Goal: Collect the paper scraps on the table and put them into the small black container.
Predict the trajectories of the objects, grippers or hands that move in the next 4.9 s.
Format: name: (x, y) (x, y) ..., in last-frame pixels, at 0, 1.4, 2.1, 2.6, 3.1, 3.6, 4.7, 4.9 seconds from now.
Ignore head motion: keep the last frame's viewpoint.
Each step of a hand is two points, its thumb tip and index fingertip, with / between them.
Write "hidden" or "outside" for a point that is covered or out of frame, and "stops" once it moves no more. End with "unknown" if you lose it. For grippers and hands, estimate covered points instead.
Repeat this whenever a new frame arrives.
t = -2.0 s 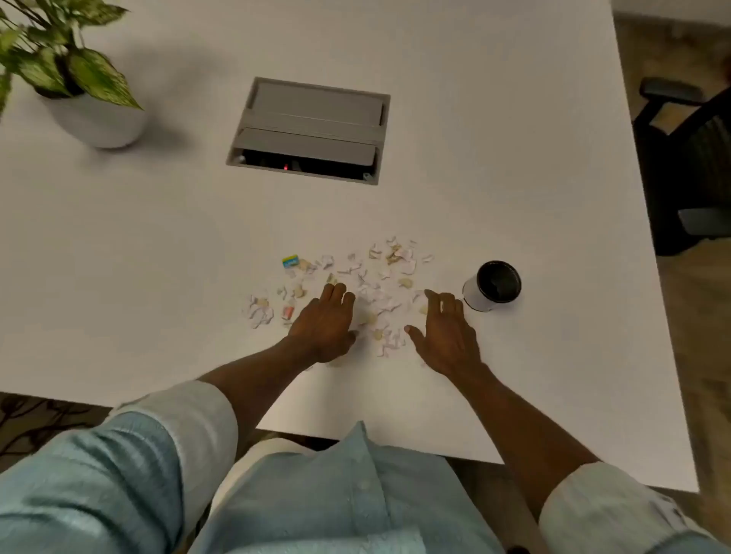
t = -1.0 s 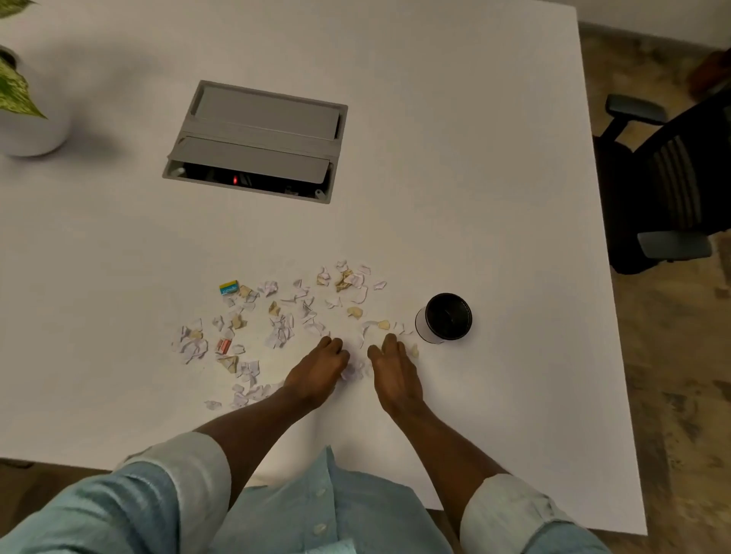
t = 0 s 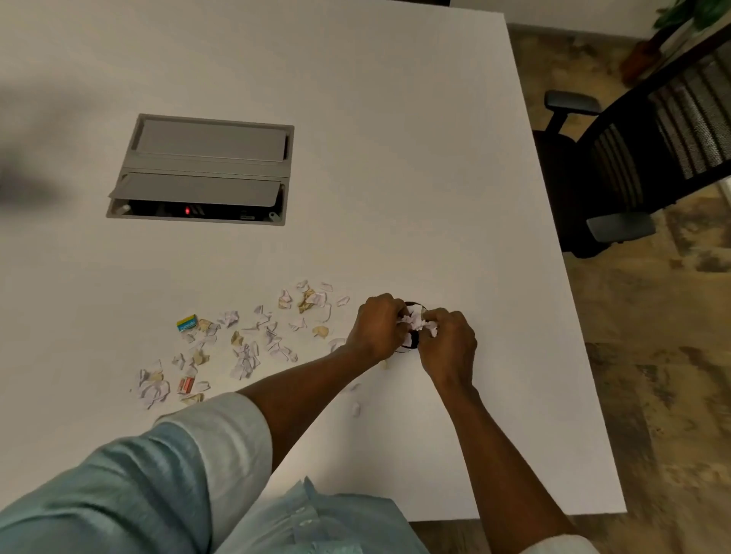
bunch of paper scraps: (417, 319) (405, 328) (405, 328) (405, 328) hidden hidden hidden hidden
bunch of paper scraps: hidden (343, 381) (334, 383) (333, 383) (393, 336) (403, 324) stops
left hand: (404, 322)/(402, 318) (324, 394)/(332, 335) (320, 374)/(319, 376) (295, 397)/(309, 388) (349, 345)/(356, 342) (381, 326)/(389, 314) (308, 340)/(310, 280) (309, 334)/(330, 290)
right hand: (428, 332)/(427, 319) (338, 399)/(363, 354) (353, 397)/(346, 390) (355, 385)/(349, 382) (396, 336)/(398, 335) (417, 327)/(419, 317) (322, 368)/(345, 316) (332, 363)/(333, 336)

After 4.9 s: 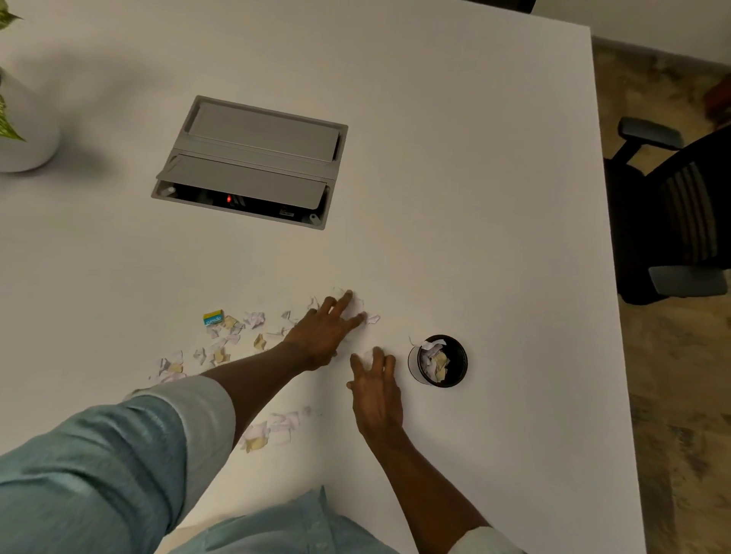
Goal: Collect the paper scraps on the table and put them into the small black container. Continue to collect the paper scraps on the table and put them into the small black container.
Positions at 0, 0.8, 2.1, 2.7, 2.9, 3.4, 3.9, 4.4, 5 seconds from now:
bunch of paper scraps: (352, 314) (413, 357) (435, 360) hidden hidden hidden hidden hidden hidden
bunch of paper scraps: hidden hidden (309, 315) (323, 306) (325, 311) (327, 334) (382, 350) (447, 362) (437, 362)
left hand: (333, 350)/(361, 308) (386, 346)/(388, 341) (306, 359)/(276, 314) (314, 359)/(308, 295) (314, 352)/(315, 297) (304, 347)/(312, 346) (369, 344)/(371, 342) (439, 357)/(443, 351) (320, 414)/(297, 350)
right hand: (353, 386)/(357, 357) (416, 371)/(418, 356) (341, 351)/(363, 313) (339, 324)/(348, 282) (337, 318)/(335, 289) (354, 339)/(343, 336) (402, 366)/(396, 358) (461, 364)/(459, 356) (370, 375)/(370, 366)

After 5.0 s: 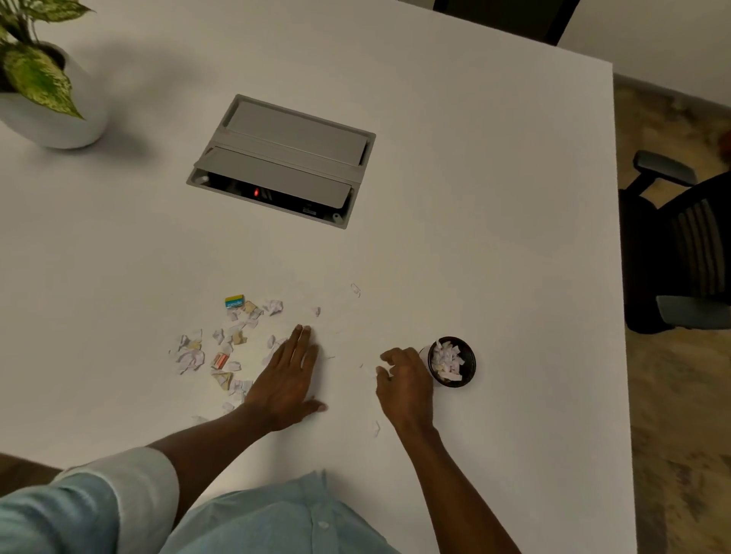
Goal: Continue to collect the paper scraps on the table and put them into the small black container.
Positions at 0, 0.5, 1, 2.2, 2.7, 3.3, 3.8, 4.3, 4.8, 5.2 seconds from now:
small white paper scrap: (355, 290) (355, 290) (355, 290) (355, 290) (357, 304) (410, 349) (447, 359) hidden hidden hidden
small white paper scrap: hidden hidden hidden hidden hidden hidden (405, 386) (398, 385) (391, 384) (404, 383)
left hand: (330, 401)/(313, 337) (326, 410)/(310, 339) (322, 409)/(310, 340) (316, 403)/(310, 340) (314, 399)/(310, 341) (320, 410)/(310, 341) (317, 410)/(309, 342) (309, 409)/(309, 343) (311, 409)/(310, 342) (318, 412)/(310, 343)
right hand: (382, 367)/(382, 358) (353, 367)/(359, 354) (382, 369)/(374, 363) (373, 305)/(365, 295) (368, 330)/(359, 314) (413, 360)/(406, 351) (457, 375)/(446, 364) (392, 414)/(393, 369) (395, 419)/(388, 410) (407, 394)/(403, 391)

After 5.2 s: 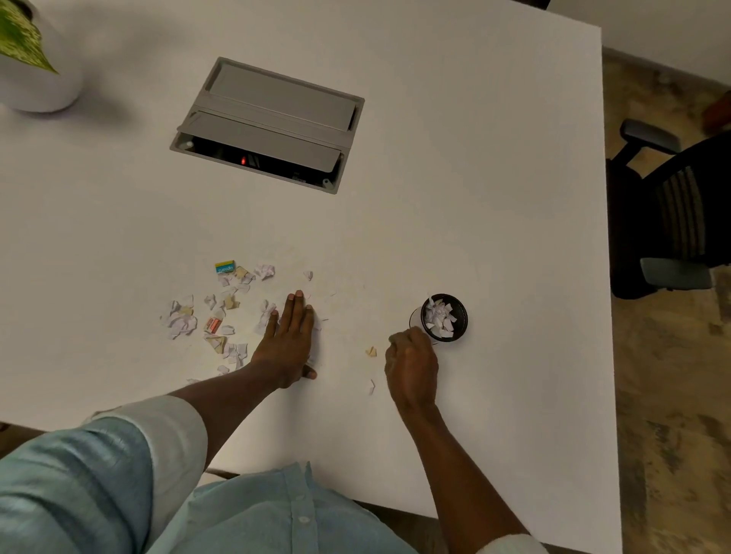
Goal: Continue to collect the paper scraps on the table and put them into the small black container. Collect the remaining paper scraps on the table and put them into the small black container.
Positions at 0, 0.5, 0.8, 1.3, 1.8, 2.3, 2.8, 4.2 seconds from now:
small white paper scrap: (397, 338) (441, 313) hidden hidden hidden hidden hidden hidden
yellow and white paper scraps: (371, 352) (371, 352) (371, 352) (371, 352) (369, 363) (405, 331) (433, 312) hidden
bunch of paper scraps: (234, 354) (234, 354) (234, 354) (234, 354) (234, 354) (234, 354) (234, 354) (252, 377)
left hand: (313, 373)/(304, 306) (313, 373)/(304, 306) (313, 372)/(304, 307) (313, 373)/(304, 306) (313, 372)/(305, 305) (314, 372)/(304, 305) (312, 373)/(302, 309) (233, 373)/(239, 354)
right hand: (401, 349)/(396, 347) (454, 322)/(448, 303) (388, 354)/(387, 343) (376, 380)/(368, 341) (374, 369)/(368, 369) (407, 336)/(403, 333) (438, 315)/(435, 311) (253, 385)/(259, 377)

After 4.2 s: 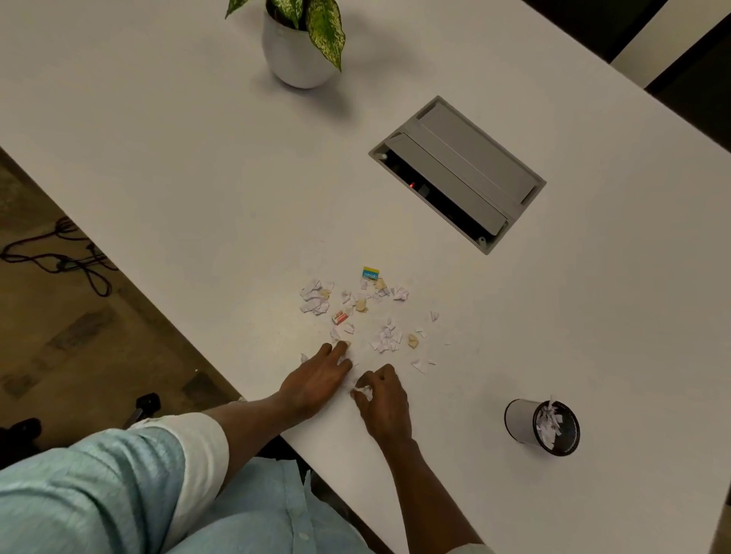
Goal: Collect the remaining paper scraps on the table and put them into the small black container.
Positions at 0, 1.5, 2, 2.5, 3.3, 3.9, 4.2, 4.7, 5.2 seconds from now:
bunch of paper scraps: (356, 383) (562, 427) (582, 434) (566, 430) (566, 430) hidden hidden hidden hidden
bunch of paper scraps: (386, 338) (386, 338) (386, 338) (386, 338) (386, 338) (386, 338) (386, 338) (359, 333) (364, 343)
left hand: (343, 371)/(351, 355) (540, 412)/(548, 415) (557, 440)/(567, 425) (449, 440)/(466, 395) (406, 427)/(420, 396) (323, 375)/(286, 331) (323, 358)/(287, 302) (319, 330)/(331, 307) (322, 328)/(328, 326)
right hand: (353, 390)/(360, 385) (555, 429)/(563, 433) (587, 435)/(587, 428) (542, 443)/(554, 422) (509, 421)/(515, 410) (357, 408)/(409, 365) (353, 379)/(403, 342) (360, 347)/(371, 329) (376, 355)/(378, 346)

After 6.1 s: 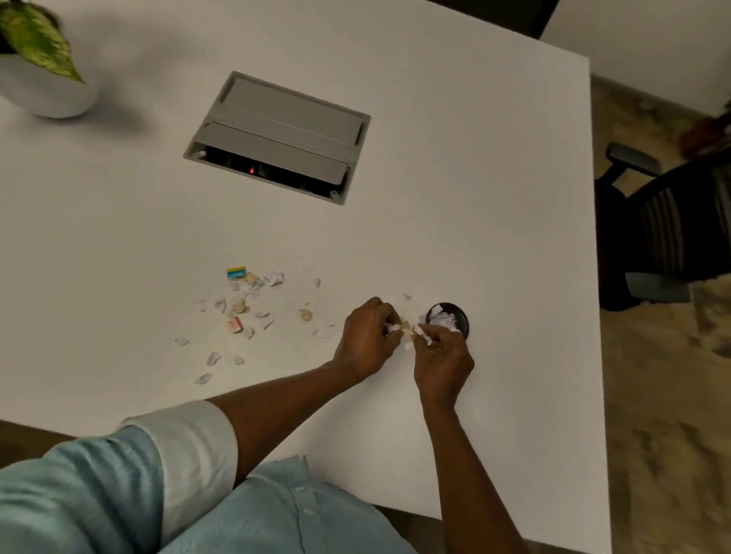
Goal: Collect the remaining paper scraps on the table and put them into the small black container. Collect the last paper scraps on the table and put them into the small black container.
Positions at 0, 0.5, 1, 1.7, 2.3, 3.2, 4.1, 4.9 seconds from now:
bunch of paper scraps: (409, 330) (455, 322) (441, 322) (441, 319) (443, 325) (443, 325) (443, 325) hidden
bunch of paper scraps: hidden hidden hidden hidden (307, 318) hidden (324, 317) (444, 320)
left hand: (399, 333)/(395, 329) (445, 330)/(444, 319) (383, 357)/(383, 332) (340, 412)/(352, 362) (312, 371)/(304, 338) (322, 332)/(301, 284) (306, 325)/(320, 318) (432, 310)/(435, 310)
right hand: (417, 335)/(423, 329) (469, 329)/(468, 315) (455, 346)/(455, 319) (421, 334)/(432, 322) (389, 372)/(386, 339) (389, 326)/(401, 288) (391, 329)/(381, 326) (450, 322)/(450, 320)

